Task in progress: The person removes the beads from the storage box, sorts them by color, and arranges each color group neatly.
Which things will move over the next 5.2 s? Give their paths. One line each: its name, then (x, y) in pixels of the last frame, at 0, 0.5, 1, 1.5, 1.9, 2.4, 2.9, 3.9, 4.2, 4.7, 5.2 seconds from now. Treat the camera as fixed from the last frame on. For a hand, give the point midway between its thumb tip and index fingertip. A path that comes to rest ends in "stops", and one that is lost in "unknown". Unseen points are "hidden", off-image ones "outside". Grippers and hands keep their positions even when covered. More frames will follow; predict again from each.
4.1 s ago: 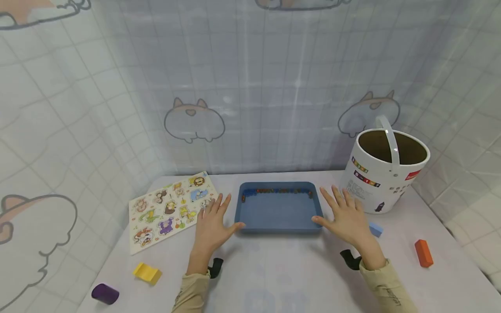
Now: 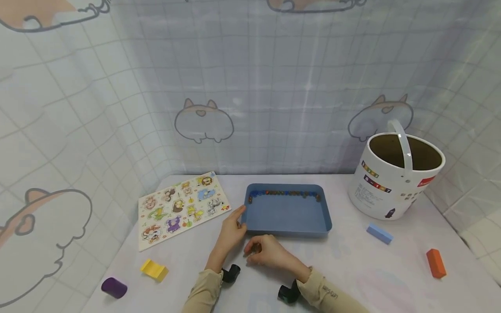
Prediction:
reddish-brown bead: hidden hidden hidden hidden (250, 201) (255, 195) (255, 202) (249, 272) stops
right hand: (239, 259) (249, 203) (246, 199) (244, 203) (243, 205) (248, 195) (250, 202) (242, 277) (242, 279) (246, 232) (249, 184)

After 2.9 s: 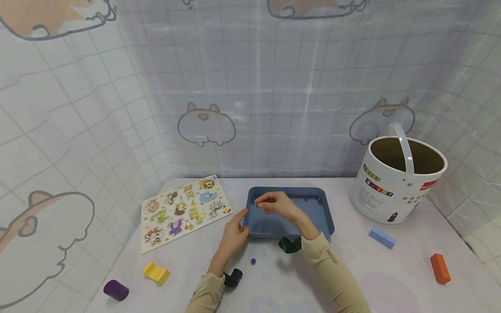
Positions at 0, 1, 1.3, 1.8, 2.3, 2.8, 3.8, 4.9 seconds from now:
reddish-brown bead: (257, 205) (250, 276) stops
reddish-brown bead: hidden hidden hidden hidden hidden hidden (252, 197) (258, 277)
right hand: (251, 205) (243, 280) (243, 282) (247, 235) (251, 187) (249, 199) (245, 198) (252, 279)

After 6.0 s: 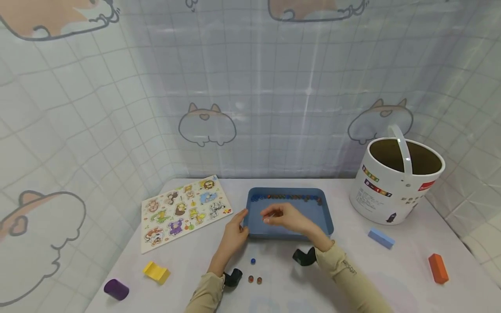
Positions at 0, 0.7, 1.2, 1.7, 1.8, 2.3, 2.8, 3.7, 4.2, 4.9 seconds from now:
blue bead: hidden hidden hidden (253, 202) (253, 200) (259, 208) (263, 250) (261, 261) stops
right hand: (256, 220) (251, 197) (246, 204) (245, 202) (245, 200) (253, 208) (257, 253) (253, 263) (258, 234) (256, 188)

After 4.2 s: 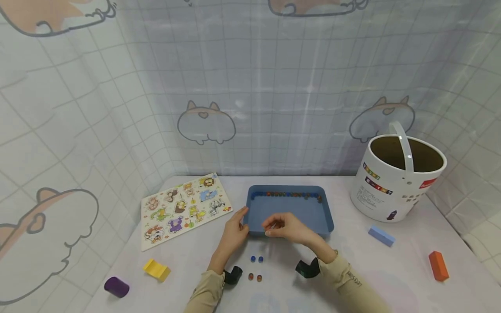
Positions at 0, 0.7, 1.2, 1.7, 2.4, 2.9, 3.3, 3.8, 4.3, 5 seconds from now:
blue bead: hidden hidden hidden hidden (255, 188) (262, 225) (268, 253) (269, 260) stops
right hand: (258, 232) (256, 186) (251, 194) (245, 200) (249, 188) (256, 225) (261, 256) (261, 266) (262, 264) (268, 192)

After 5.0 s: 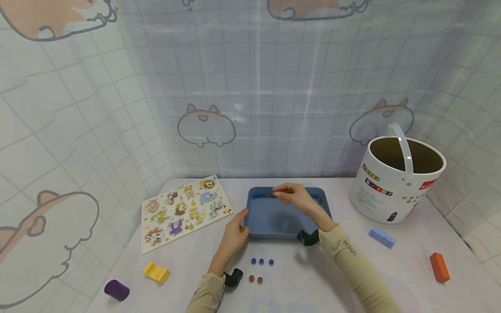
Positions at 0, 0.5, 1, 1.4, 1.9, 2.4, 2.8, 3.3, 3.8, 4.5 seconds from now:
reddish-brown bead: hidden hidden hidden (277, 195) (279, 188) (270, 220) (269, 266) (271, 279) stops
right hand: (268, 194) (267, 190) (269, 197) (270, 199) (273, 188) (262, 221) (263, 266) (262, 286) (275, 244) (277, 185)

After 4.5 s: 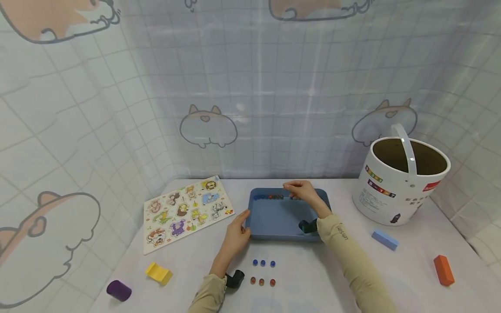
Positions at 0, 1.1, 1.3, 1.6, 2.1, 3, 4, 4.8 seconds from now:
reddish-brown bead: (281, 197) (281, 197) (283, 193) (285, 192) (279, 220) (279, 282) stops
right hand: (279, 186) (275, 198) (277, 193) (278, 194) (272, 221) (274, 286) (275, 224) (269, 192)

